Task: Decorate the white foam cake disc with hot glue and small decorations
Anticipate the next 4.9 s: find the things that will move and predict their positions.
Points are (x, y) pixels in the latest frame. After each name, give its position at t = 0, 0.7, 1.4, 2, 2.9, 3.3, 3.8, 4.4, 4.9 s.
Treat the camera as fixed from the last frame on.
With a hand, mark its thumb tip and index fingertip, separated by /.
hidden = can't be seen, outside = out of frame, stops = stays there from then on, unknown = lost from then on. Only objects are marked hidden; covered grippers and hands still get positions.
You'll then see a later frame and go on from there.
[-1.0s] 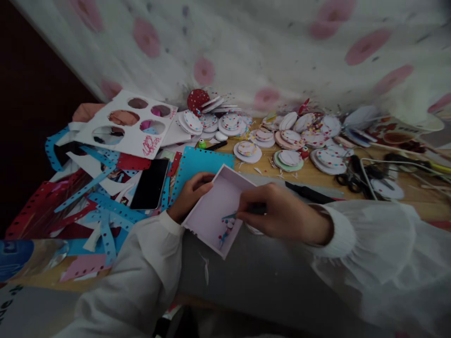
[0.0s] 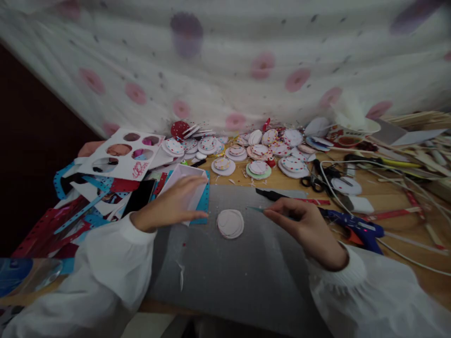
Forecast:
teal tweezers: (273, 212) (272, 210) (272, 210) (272, 209) (267, 215) (243, 212) (240, 214) stops
plain white foam cake disc: (230, 223) (232, 222) (228, 223) (228, 210) (228, 205) stops
left hand: (203, 211)/(207, 181) (227, 239)/(240, 208) (232, 239)/(232, 212) (234, 225)/(229, 191) (221, 223)/(223, 215) (225, 214)/(226, 210) (224, 214)/(226, 214) (221, 213)/(225, 213) (220, 212)/(224, 215)
right hand: (263, 211)/(269, 219) (260, 208)/(263, 216) (258, 208)/(261, 216) (258, 207)/(261, 216) (251, 214)/(255, 220) (237, 211)/(241, 219) (235, 212)/(237, 219) stops

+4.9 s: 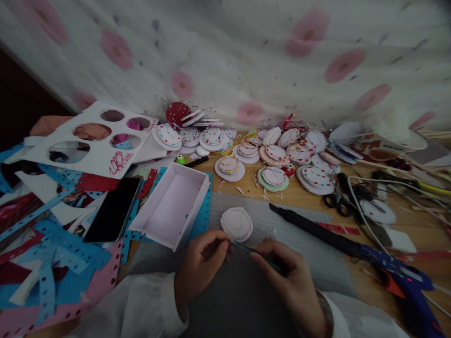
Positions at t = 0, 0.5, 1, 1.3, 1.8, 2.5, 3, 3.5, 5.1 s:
teal tweezers: (259, 255) (260, 252) (258, 252) (258, 253) (262, 256) (259, 257) (259, 258) (263, 244) outside
tiny blue decorative bead: hidden hidden hidden hidden hidden hidden hidden (242, 229) (169, 281)
left hand: (228, 241)/(233, 245) (228, 243)/(232, 248) (228, 242)/(231, 246) (228, 242)/(230, 247) (229, 243)/(232, 248) (230, 244)/(232, 249) (230, 246)/(233, 249) (201, 259)/(208, 273) (176, 300)/(176, 337)
right hand: (251, 253)/(250, 257) (252, 250)/(252, 259) (251, 250)/(250, 255) (252, 250)/(249, 254) (252, 253)/(250, 255) (252, 256)/(251, 257) (253, 257)/(251, 260) (263, 246)/(263, 252) unknown

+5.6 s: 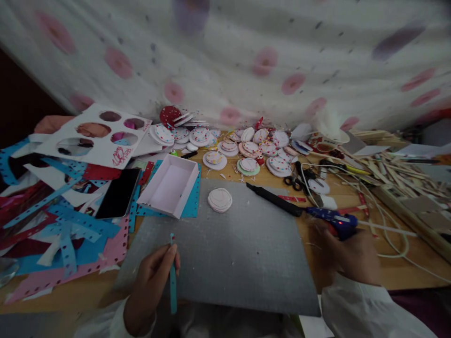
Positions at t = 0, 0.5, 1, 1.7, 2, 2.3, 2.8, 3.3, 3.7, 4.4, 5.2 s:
teal tweezers: (173, 278) (206, 237) (206, 229) (206, 232) stops
blue hot glue gun: (327, 208) (329, 190) (264, 198) (255, 202) (255, 203) (255, 203) (254, 203) (254, 203) (254, 203) (259, 201) (257, 188)
tiny blue decorative bead: (172, 236) (209, 204) (212, 202) (214, 206) (214, 205) (214, 206) (214, 206) (214, 206) (215, 207) (214, 206) (207, 202)
left hand: (177, 245)/(176, 270) (212, 216)/(209, 235) (213, 209)/(209, 228) (213, 214)/(208, 232) (213, 214)/(208, 232) (213, 214)/(208, 232) (214, 215)/(208, 232) (214, 215)/(208, 232) (214, 215)/(208, 232) (214, 216)/(208, 233) (209, 209)/(206, 228)

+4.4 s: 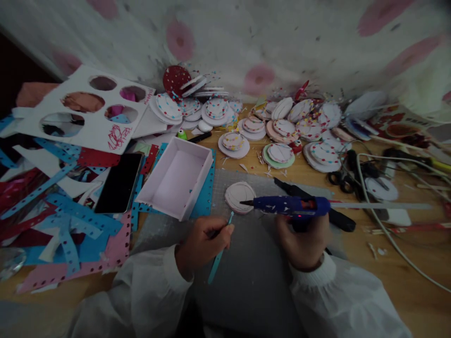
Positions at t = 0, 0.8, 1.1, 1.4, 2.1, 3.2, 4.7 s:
teal tweezers: (220, 251) (217, 249) (219, 251) (223, 264) (263, 239) (259, 233) (255, 242)
blue hot glue gun: (292, 207) (290, 187) stops
tiny blue decorative bead: (232, 213) (223, 209) (223, 212) hidden hidden hidden hidden
left hand: (231, 227)/(223, 250) (225, 219)/(220, 241) (225, 221)/(216, 240) (227, 224)/(214, 240) (217, 223)/(234, 212) (215, 226)/(237, 219) (215, 227)/(236, 219)
right hand: (279, 211)/(295, 202) (289, 197)/(302, 193) (249, 253)/(249, 254) (221, 245)/(218, 249) (250, 227)/(262, 230) (251, 226)/(260, 227) (248, 231)/(251, 237)

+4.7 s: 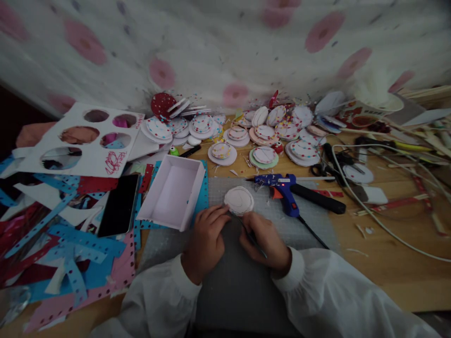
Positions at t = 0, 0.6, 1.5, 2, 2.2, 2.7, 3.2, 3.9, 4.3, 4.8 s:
teal tweezers: (253, 240) (253, 243) (255, 241) (255, 244) (255, 243) (257, 246) (257, 244) (271, 266) (269, 269) (287, 282)
left hand: (215, 232)/(233, 222) (216, 231)/(233, 219) (215, 231)/(233, 219) (216, 231)/(233, 218) (217, 230)/(234, 218) (217, 230)/(234, 218) (215, 229)/(233, 217) (239, 235)/(240, 239) (238, 237)/(239, 245) (210, 211)/(211, 212)
right hand: (245, 232)/(248, 236) (244, 232)/(248, 238) (246, 232)/(247, 238) (246, 234)/(248, 239) (247, 234)/(248, 239) (246, 235)/(249, 241) (249, 239)/(258, 244) (260, 264)/(269, 268) (267, 276)/(270, 284) (277, 278)/(282, 289)

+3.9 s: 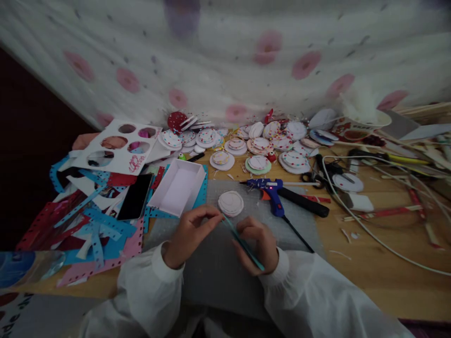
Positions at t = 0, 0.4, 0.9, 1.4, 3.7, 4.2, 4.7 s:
teal tweezers: (243, 243) (241, 245) (253, 254) (253, 242) (247, 224) (253, 221) (249, 215)
left hand: (221, 217)/(222, 221) (218, 217)/(219, 223) (201, 199)/(203, 200) (212, 218)/(218, 213) unknown
right hand: (236, 244)/(240, 242) (240, 252)/(239, 254) (247, 253)/(246, 256) (249, 245)/(253, 236) (234, 219)/(236, 216) (238, 221)/(242, 216) (236, 218)/(239, 212)

